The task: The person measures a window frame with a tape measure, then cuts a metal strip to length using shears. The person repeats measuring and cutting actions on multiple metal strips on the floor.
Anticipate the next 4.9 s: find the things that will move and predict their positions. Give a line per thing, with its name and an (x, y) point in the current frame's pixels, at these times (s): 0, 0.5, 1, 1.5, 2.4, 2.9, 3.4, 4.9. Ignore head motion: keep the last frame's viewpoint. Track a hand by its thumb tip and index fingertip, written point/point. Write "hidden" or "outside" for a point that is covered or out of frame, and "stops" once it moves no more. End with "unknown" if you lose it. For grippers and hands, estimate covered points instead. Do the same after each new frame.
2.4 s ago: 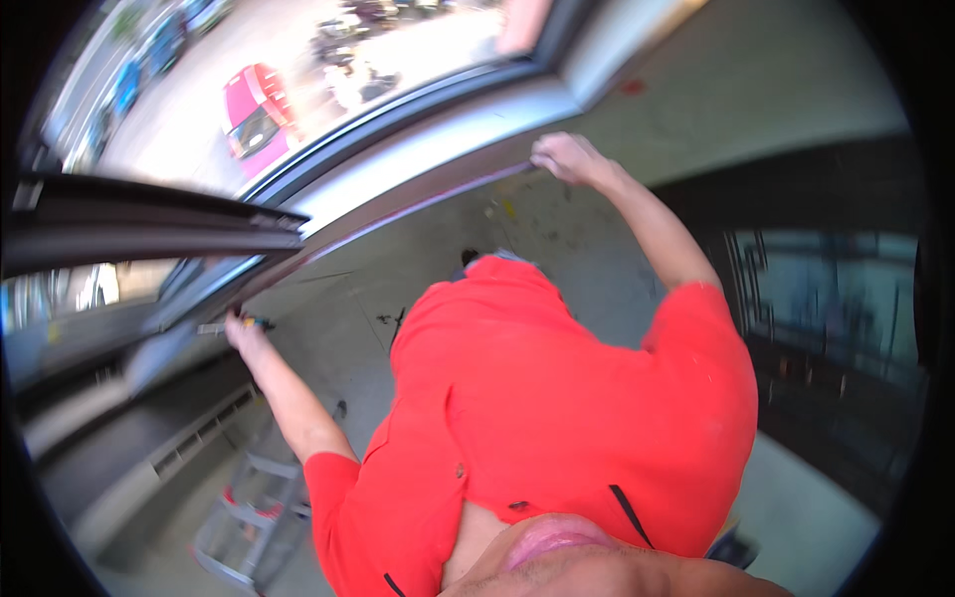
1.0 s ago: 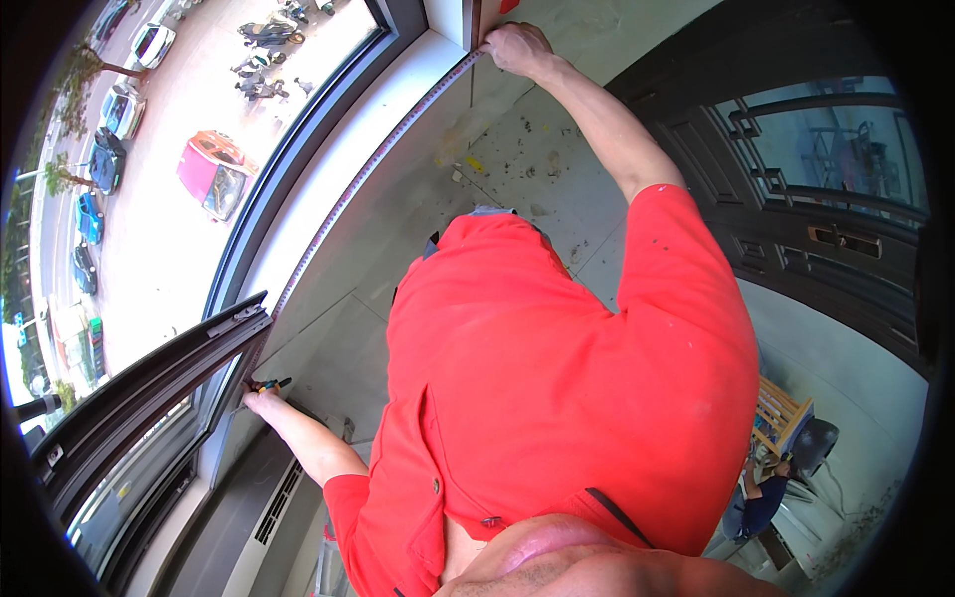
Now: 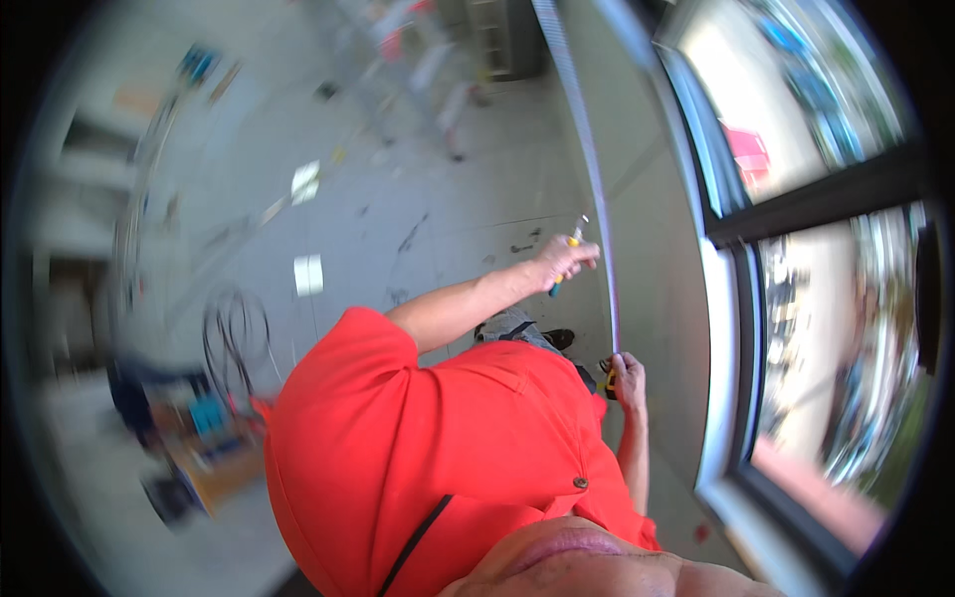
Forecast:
yellow and black tape measure: (610, 379) (476, 284) (287, 256) (216, 253) (175, 232) (174, 264) (160, 286) (126, 327)
shears with yellow and green handles: (570, 251) (336, 313) (248, 271) (199, 242) (163, 217) (176, 206) (161, 232) (115, 295)
left hand: (593, 249)/(589, 256) (360, 313)/(359, 326) (254, 269)/(265, 267) (207, 251)/(217, 250) (173, 225)/(179, 225) (176, 255)/(177, 263) (160, 277)/(163, 286) (126, 320)/(127, 327)
right hand: (616, 358)/(610, 367) (458, 262)/(463, 277) (272, 254)/(278, 264) (208, 240)/(214, 253) (176, 224)/(180, 228) (195, 213)/(201, 208) (181, 237)/(185, 236) (130, 300)/(130, 298)

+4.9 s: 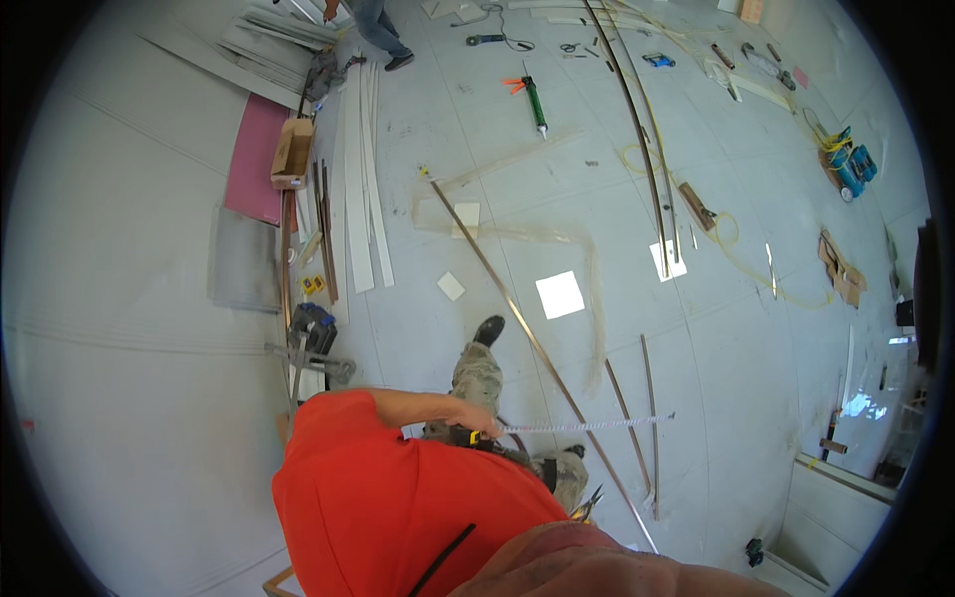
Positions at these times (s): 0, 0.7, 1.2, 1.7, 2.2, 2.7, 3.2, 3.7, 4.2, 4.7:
yellow and black tape measure: (477, 437) (407, 319) (509, 268) (558, 310) (518, 279) (509, 294) (509, 287) (506, 287) stops
shears with yellow and green handles: (586, 509) hidden hidden hidden (534, 404) stops
long copper-colored metal strip: (537, 346) (537, 346) (537, 346) (537, 346) (537, 346) (558, 382) (560, 384) (562, 385) (558, 386) (553, 394)
left hand: (501, 436)/(479, 438) (438, 320)/(421, 327) (526, 272)/(520, 271) (573, 321)/(563, 317) (532, 288)/(526, 287) (507, 288)/(500, 291) (514, 294)/(506, 294) (510, 295)/(507, 296) (507, 305)/(498, 307) (516, 302)/(506, 300)
right hand: (566, 520)/(570, 525) (507, 458)/(504, 465) (541, 410)/(541, 415) (573, 351)/(584, 346) (607, 375)/(605, 371) (567, 391)/(555, 395) (564, 389)/(562, 391) (562, 380)/(562, 378) (556, 382)/(556, 378) (547, 383)/(545, 385)

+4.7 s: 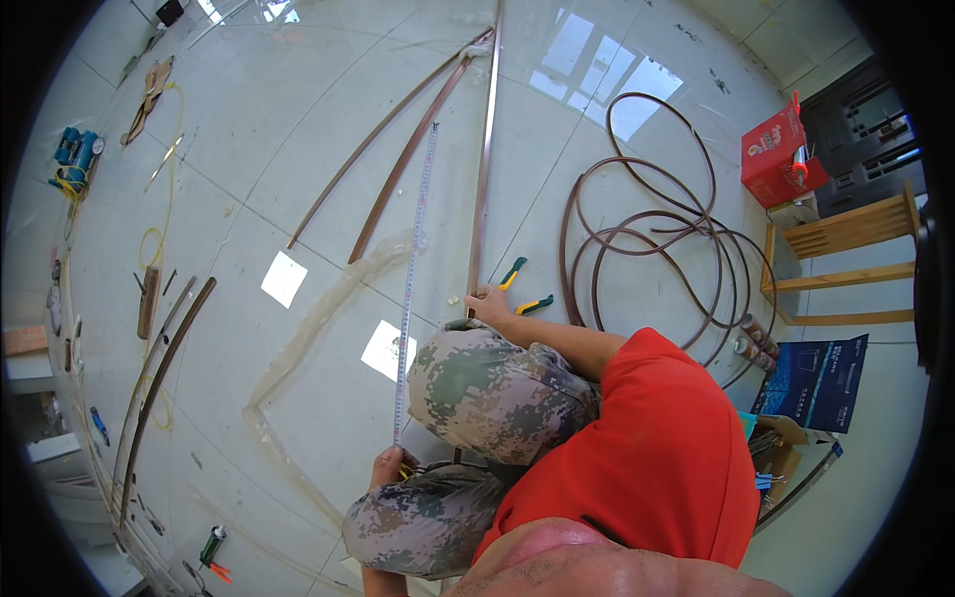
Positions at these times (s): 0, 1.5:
yellow and black tape measure: (403, 470) (357, 456)
long copper-colored metal strip: (473, 276) (476, 257)
left hand: (399, 448)/(409, 461) (363, 421)/(373, 433)
right hand: (465, 299)/(470, 298) (468, 158)/(463, 160)

